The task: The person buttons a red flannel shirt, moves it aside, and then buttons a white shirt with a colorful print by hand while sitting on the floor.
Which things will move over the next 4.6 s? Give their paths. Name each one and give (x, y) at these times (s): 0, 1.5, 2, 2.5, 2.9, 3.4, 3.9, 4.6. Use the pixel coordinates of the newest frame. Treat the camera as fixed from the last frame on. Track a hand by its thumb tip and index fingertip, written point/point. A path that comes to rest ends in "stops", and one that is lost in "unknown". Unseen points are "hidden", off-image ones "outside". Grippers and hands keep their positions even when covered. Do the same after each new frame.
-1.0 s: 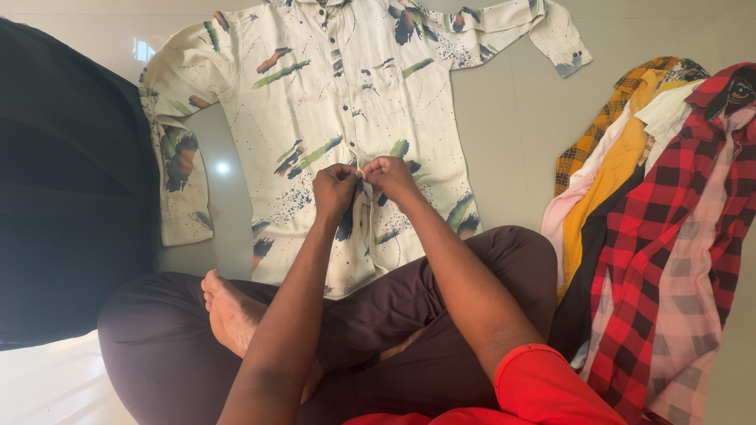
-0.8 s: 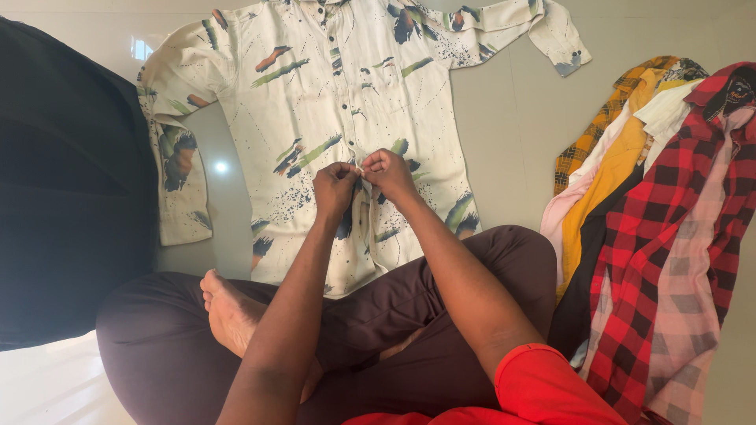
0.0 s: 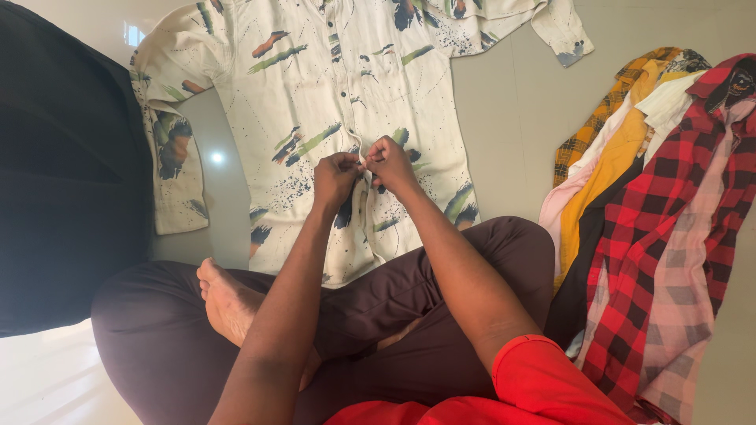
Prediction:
white shirt with colorful print: (351, 118) (356, 130) stops

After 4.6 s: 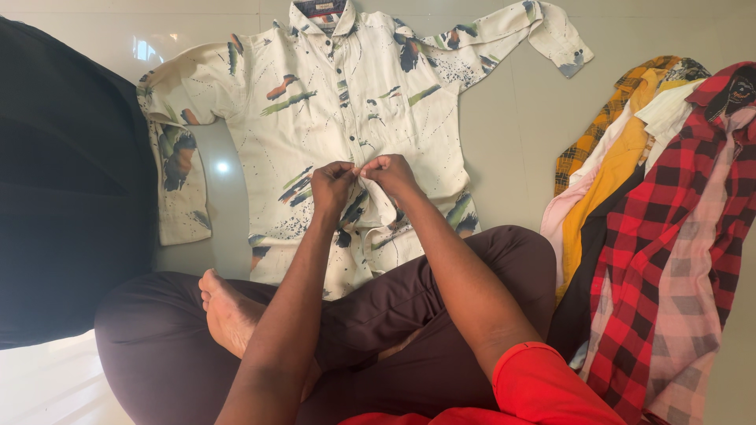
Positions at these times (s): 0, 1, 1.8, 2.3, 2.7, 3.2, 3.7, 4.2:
white shirt with colorful print: (351, 135) (353, 141) (355, 141) (357, 139) (357, 141) (361, 158) stops
left hand: (356, 170)/(355, 168) (358, 174)/(356, 175) (360, 173)/(359, 174) (356, 173)/(352, 168) (361, 188)/(330, 150) (356, 186)/(346, 167) (359, 176)/(359, 164) (360, 176)/(362, 167)
right hand: (363, 174)/(363, 173) (364, 178)/(364, 179) (365, 178)/(367, 176) (380, 174)/(381, 173) (371, 185)/(387, 139) (370, 179)/(379, 167) stops

